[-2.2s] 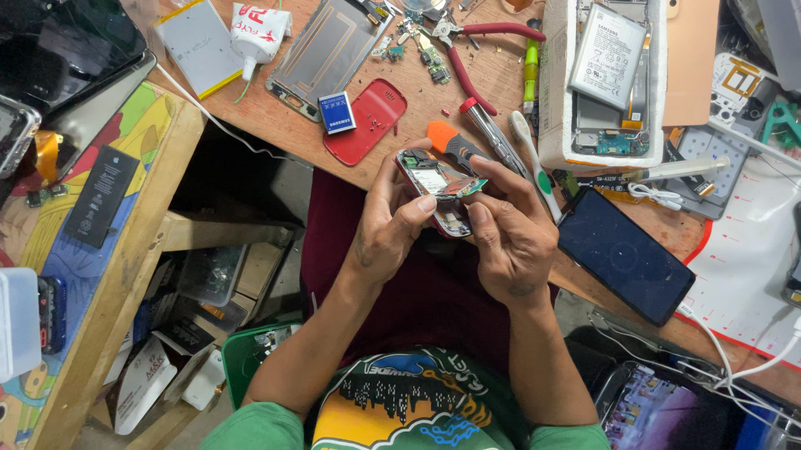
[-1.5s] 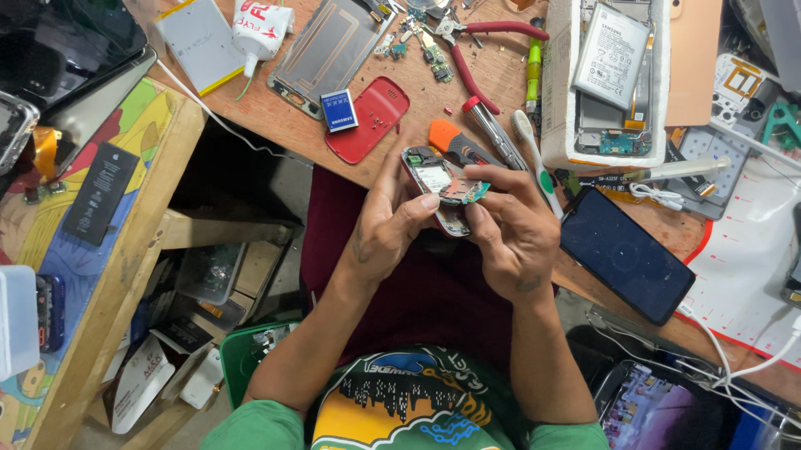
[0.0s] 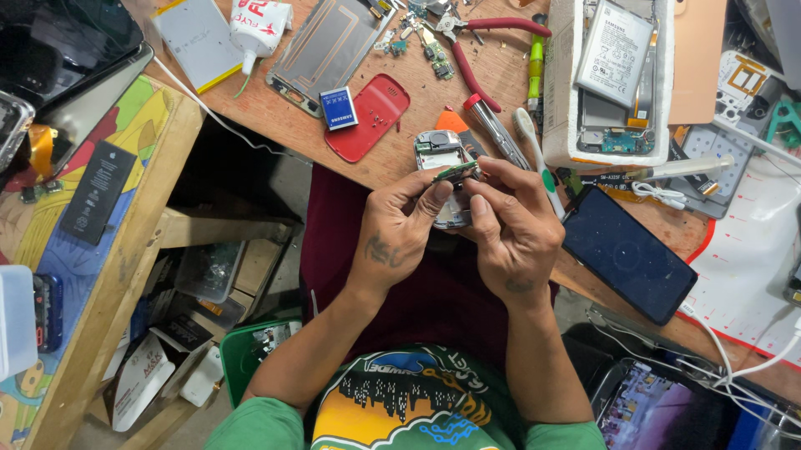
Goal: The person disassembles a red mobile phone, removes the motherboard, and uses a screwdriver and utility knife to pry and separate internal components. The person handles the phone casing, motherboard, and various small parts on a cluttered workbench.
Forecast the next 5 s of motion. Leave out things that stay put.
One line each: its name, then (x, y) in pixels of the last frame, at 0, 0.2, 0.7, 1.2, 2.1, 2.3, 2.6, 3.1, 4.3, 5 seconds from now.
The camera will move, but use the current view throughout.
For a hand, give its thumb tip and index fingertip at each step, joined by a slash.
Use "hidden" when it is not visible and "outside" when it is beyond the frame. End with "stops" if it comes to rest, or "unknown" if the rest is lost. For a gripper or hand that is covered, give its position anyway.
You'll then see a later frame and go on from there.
green phone motherboard: (456, 172) (457, 172) (456, 174) (456, 176) (445, 196) (448, 200) (451, 203) (454, 203) (458, 208) (450, 190)
left hand: (449, 188)/(461, 173) (450, 187)/(461, 172) (448, 187)/(458, 176) (444, 186)/(460, 183) (450, 219)/(451, 171) (455, 224)/(457, 175) (458, 225)/(460, 179) (464, 224)/(461, 179) (465, 226)/(460, 187) (465, 221)/(440, 157)
right hand: (476, 199)/(471, 180) (474, 197)/(469, 182) (474, 202)/(476, 200) (481, 187)/(494, 175) (485, 190)/(491, 173) (478, 192)/(495, 167) (475, 195)/(496, 171) (477, 190)/(485, 175) (477, 190)/(493, 172) (443, 218)/(485, 176)

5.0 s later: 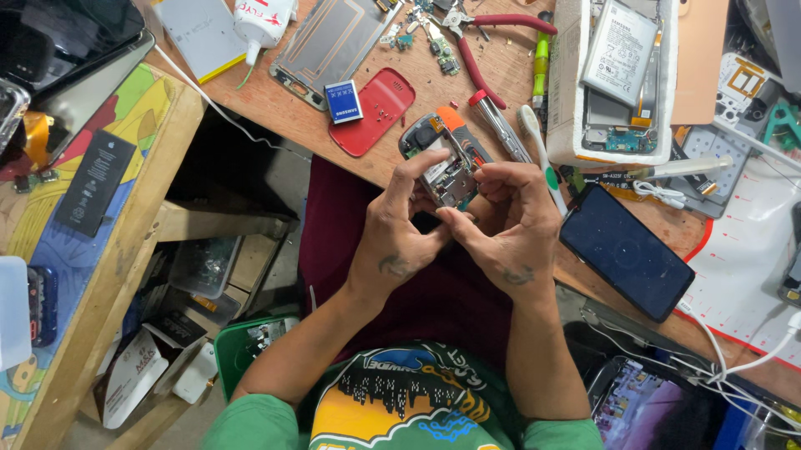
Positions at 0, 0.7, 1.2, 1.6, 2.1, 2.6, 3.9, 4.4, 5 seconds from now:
red mobile phone body: (438, 160) (450, 164) (463, 167) (453, 172) (456, 189) (452, 184) (433, 177) stops
green phone motherboard: (452, 185) (466, 186) (480, 186) (478, 186) (482, 188) (474, 184) (459, 187) (467, 195) (501, 179)
left hand: (466, 216)/(443, 151) (468, 216)/(447, 161) (474, 227)/(396, 115) (460, 219)/(417, 97) (460, 223)/(445, 137) (458, 215)/(432, 133) (454, 214)/(426, 123) (454, 227)/(427, 146) (455, 216)/(426, 138)
right hand: (444, 213)/(487, 171) (457, 209)/(513, 176) (479, 209)/(526, 180) (479, 211)/(514, 188) (486, 205)/(512, 182) (480, 200)/(495, 184) (459, 197)/(462, 185) (461, 228)/(481, 178) (486, 209)/(509, 172)

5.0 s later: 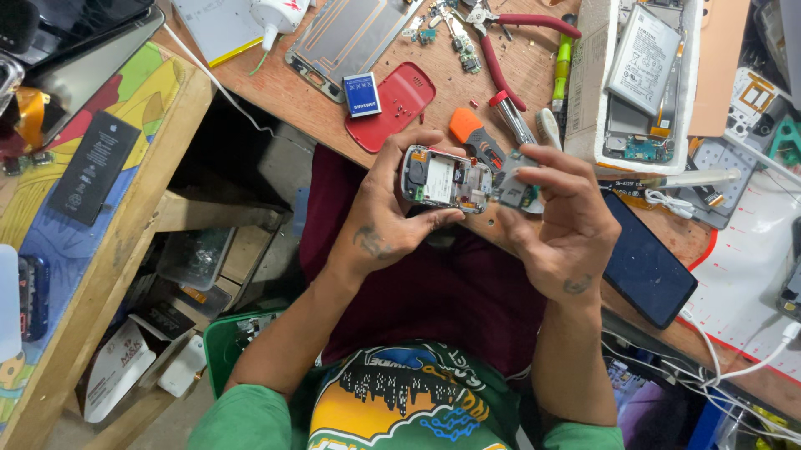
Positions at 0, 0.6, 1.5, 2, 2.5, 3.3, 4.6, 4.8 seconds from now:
red mobile phone body: (446, 179) (456, 166) (449, 169) stops
green phone motherboard: (517, 183) (491, 201) (485, 220) (472, 232) (472, 237) (466, 247) stops
left hand: (468, 218)/(442, 138) (454, 198)/(441, 134) (482, 251)/(475, 198) (478, 268)/(475, 201) (475, 268)/(474, 205) (474, 288)/(463, 216) (447, 284)/(453, 216) (448, 281)/(451, 212)
right hand: (500, 212)/(525, 176) (509, 214)/(500, 190) (505, 232)/(497, 196) (485, 239)/(480, 204) (482, 245)/(501, 227) (473, 249)/(491, 247) (534, 207)/(549, 210) (533, 196)/(545, 190)

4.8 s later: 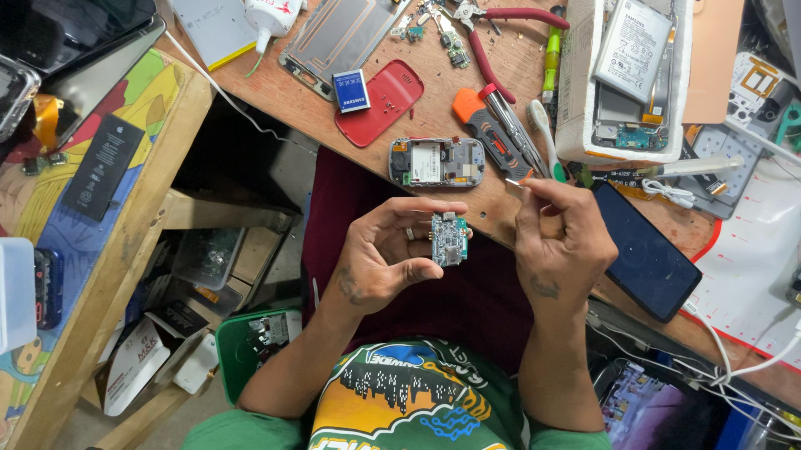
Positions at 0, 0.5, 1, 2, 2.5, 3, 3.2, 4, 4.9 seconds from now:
metal SIM holder plate: hidden hidden hidden hidden hidden hidden hidden (469, 214) (533, 170)
left hand: (438, 273)/(441, 206) (443, 246)/(427, 204) (428, 233)/(435, 224) (436, 255)/(452, 204) (448, 257)/(439, 199) (453, 254)/(435, 196) (452, 255)/(432, 198) (446, 250)/(439, 187) (428, 279)/(438, 211)
right hand: (526, 190)/(537, 182) (458, 266)/(472, 236) (486, 236)/(491, 220) (478, 234)/(480, 218) (460, 251)/(479, 235) (456, 250)/(474, 223) (456, 250)/(479, 230) (492, 233)/(525, 236) (555, 183)/(569, 170)

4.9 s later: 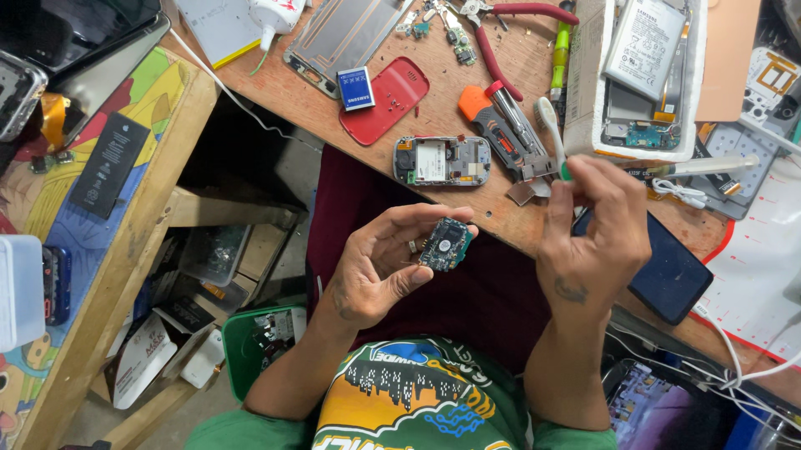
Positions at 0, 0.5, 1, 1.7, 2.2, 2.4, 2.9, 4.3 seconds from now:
green phone motherboard: (446, 245) (448, 245) (445, 247) (449, 231) (435, 232) (387, 226) hidden hidden
left hand: (430, 276)/(441, 208) (438, 277)/(441, 212) (437, 283)/(435, 212) (432, 260)/(430, 203) (423, 245)/(415, 214) (374, 238)/(371, 215) (238, 109)/(225, 98) (399, 221)/(380, 196)
right hand: (559, 180)/(573, 167) (443, 275)/(471, 212) (447, 282)/(463, 217) (449, 262)/(472, 209) (431, 259)/(452, 211) (435, 263)/(460, 215) (496, 229)/(521, 199) (482, 209)/(496, 192)

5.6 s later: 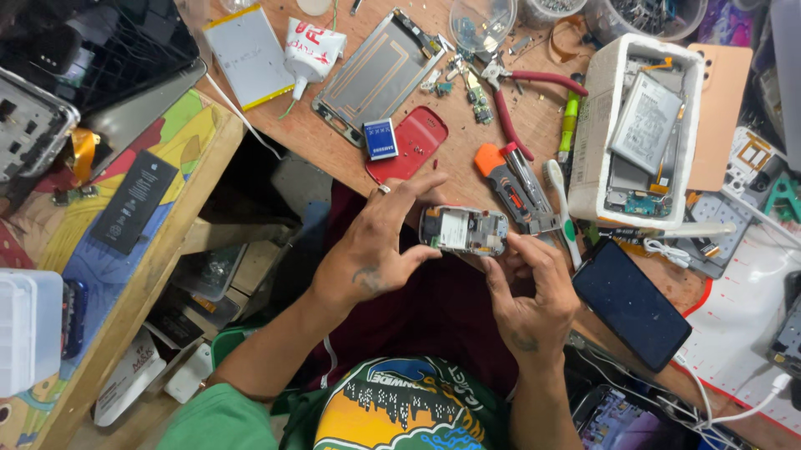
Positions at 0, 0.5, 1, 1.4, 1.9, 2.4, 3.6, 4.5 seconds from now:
red mobile phone body: (463, 231) (465, 228) (463, 231) (459, 238) (490, 266) (488, 271) (474, 286) (476, 282)
left hand: (435, 254)/(442, 173) (443, 253)/(444, 174) (438, 250)/(413, 177) (445, 224)/(405, 189) (482, 287)/(469, 227) (482, 309)/(472, 227) (475, 333)/(481, 234) (459, 262)/(475, 229)
right hand: (487, 260)/(513, 234) (481, 260)/(520, 225) (505, 252)/(509, 219) (504, 249)/(509, 214) (520, 254)/(514, 231) (511, 262)/(502, 244) (485, 295)/(499, 289) (494, 275)/(523, 256)

